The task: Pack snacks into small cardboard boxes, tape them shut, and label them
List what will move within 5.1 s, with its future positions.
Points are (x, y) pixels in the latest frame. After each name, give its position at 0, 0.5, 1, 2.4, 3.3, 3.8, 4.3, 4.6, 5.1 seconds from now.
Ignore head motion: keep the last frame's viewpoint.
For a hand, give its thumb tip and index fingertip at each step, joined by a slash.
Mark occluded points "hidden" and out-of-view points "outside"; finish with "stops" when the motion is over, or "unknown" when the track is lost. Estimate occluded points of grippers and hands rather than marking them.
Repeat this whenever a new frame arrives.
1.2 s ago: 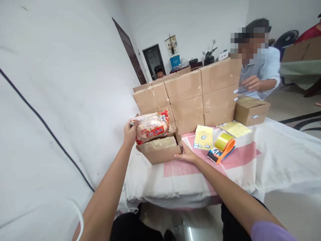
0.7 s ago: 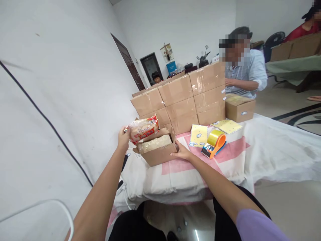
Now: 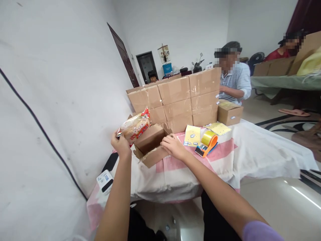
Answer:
red and clear snack bag: (135, 127) (150, 133) (146, 140) (156, 146) (156, 147) (152, 148) stops
small cardboard box with taped flaps: (153, 147) (153, 156) (152, 157) (157, 155) (157, 157) stops
left hand: (123, 131)/(122, 130) (133, 132)/(131, 132) (131, 141)/(130, 138) (146, 151)/(149, 145) (152, 153)/(150, 146) (133, 150)/(131, 143) (135, 158)/(130, 144) (137, 155)/(138, 154) (142, 156)/(141, 148)
right hand: (162, 145)/(160, 146) (163, 152)/(158, 151) (162, 153)/(158, 154) (165, 150)/(162, 148) (173, 137)/(170, 136) (172, 139)/(167, 139) (171, 140)/(167, 139) (171, 140)/(166, 139) (167, 149)/(167, 150)

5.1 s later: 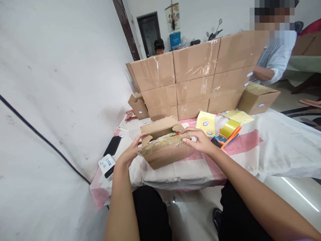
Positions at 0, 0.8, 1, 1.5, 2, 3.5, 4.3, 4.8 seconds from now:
small cardboard box with taped flaps: (166, 147) (164, 145) (164, 145) (169, 146) (169, 143) (165, 147) (167, 154) (166, 155)
orange and blue tape dispenser with yellow roll: (227, 134) (227, 134) (227, 134) (227, 134) (227, 134) (227, 137) (229, 160) (221, 167)
left hand: (150, 145)/(147, 134) (150, 137)/(147, 128) (139, 131)/(148, 130) (161, 139)/(163, 135) (177, 143)/(172, 134) (175, 144)/(172, 136) (183, 148)/(183, 144) (210, 155)/(204, 133)
right hand: (183, 139)/(182, 140) (180, 133)/(179, 129) (180, 133)/(180, 122) (181, 135)/(179, 123) (180, 133)/(176, 129) (226, 132)/(225, 133) (233, 144)/(222, 144) (225, 153)/(213, 150)

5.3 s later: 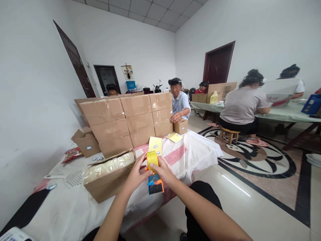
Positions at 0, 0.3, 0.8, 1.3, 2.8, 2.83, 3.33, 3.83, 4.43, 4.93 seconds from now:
orange and blue tape dispenser with yellow roll: (154, 172) (155, 169) (157, 163) (156, 163) (158, 161) (159, 161) (158, 161) (160, 162) (164, 161) (164, 160)
left hand: (152, 170)/(147, 152) (152, 167)/(148, 153) (156, 169)/(156, 173) (156, 168)/(155, 170) (161, 173)/(156, 171) (161, 173)/(156, 172) (159, 178)/(154, 177) (158, 191)/(153, 188) (161, 189)/(158, 184) (160, 185)/(159, 186)
right hand: (150, 164)/(149, 161) (152, 160)/(151, 158) (155, 156)/(154, 157) (156, 154)/(155, 156) (159, 145)/(157, 149) (160, 144)/(157, 148) (156, 146)/(155, 148) (157, 148)/(157, 149) (162, 147)/(161, 148) (163, 147)/(162, 147)

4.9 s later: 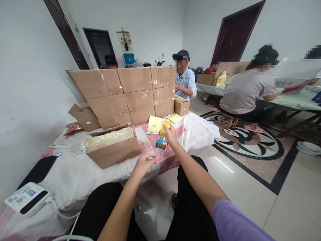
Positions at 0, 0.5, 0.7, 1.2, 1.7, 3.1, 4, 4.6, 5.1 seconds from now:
orange and blue tape dispenser with yellow roll: (164, 136) (164, 136) (164, 135) (165, 135) (169, 131) (152, 135) (143, 134) stops
left hand: (158, 158)/(157, 158) (158, 154)/(157, 160) (157, 154)/(156, 161) (160, 158)/(158, 161) (151, 158)/(151, 164) (149, 147)/(145, 140) (139, 144)/(138, 141) (137, 145)/(138, 142) (144, 147)/(137, 144)
right hand: (163, 124)/(162, 125) (164, 124)/(163, 125) (164, 123)/(163, 123) (164, 123)/(164, 124) (171, 119)/(170, 121) (153, 127)/(151, 128) (144, 126)/(142, 130) stops

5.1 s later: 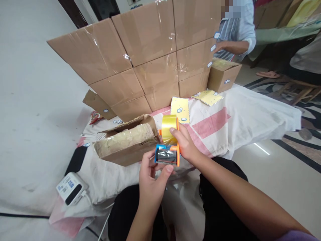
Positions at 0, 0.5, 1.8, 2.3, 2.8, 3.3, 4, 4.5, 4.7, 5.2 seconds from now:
orange and blue tape dispenser with yellow roll: (169, 141) (168, 140) (167, 145) (168, 147) (167, 148) (168, 148) (171, 148) (172, 141) (176, 138) (192, 132)
left hand: (171, 163)/(160, 153) (169, 159)/(159, 149) (172, 163)/(156, 157) (165, 167)/(154, 157) (163, 169)/(155, 159) (160, 169)/(154, 161) (160, 169)/(160, 162) (169, 164)/(159, 150) (174, 164)/(161, 148) (185, 179)/(182, 174)
right hand: (167, 127)/(165, 130) (169, 126)/(167, 130) (171, 128)/(167, 133) (171, 129)/(167, 134) (170, 130)/(167, 135) (171, 131)/(167, 135) (174, 133)/(170, 138) (178, 124)/(172, 127) (179, 121)/(173, 123) (201, 118)/(193, 118)

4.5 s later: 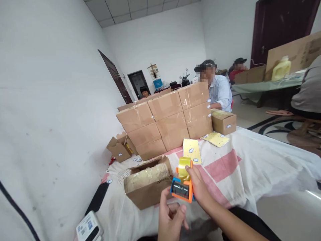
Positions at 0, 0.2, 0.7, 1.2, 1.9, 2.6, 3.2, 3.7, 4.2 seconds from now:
orange and blue tape dispenser with yellow roll: (183, 179) (186, 177) (198, 172) (204, 167) (235, 180) (209, 182) (196, 188) (193, 186) (205, 164)
left hand: (182, 200)/(173, 189) (185, 201)/(175, 188) (195, 216)/(195, 216) (187, 206)/(192, 215) (204, 222)/(205, 240) (209, 199)/(208, 205) (197, 186)/(195, 192) (192, 189)/(193, 196) (176, 198)/(177, 211)
right hand: (186, 165)/(182, 168) (186, 162)/(183, 164) (202, 161)/(198, 160) (207, 158)/(202, 154) (249, 173)/(234, 164) (224, 164)/(216, 173) unknown

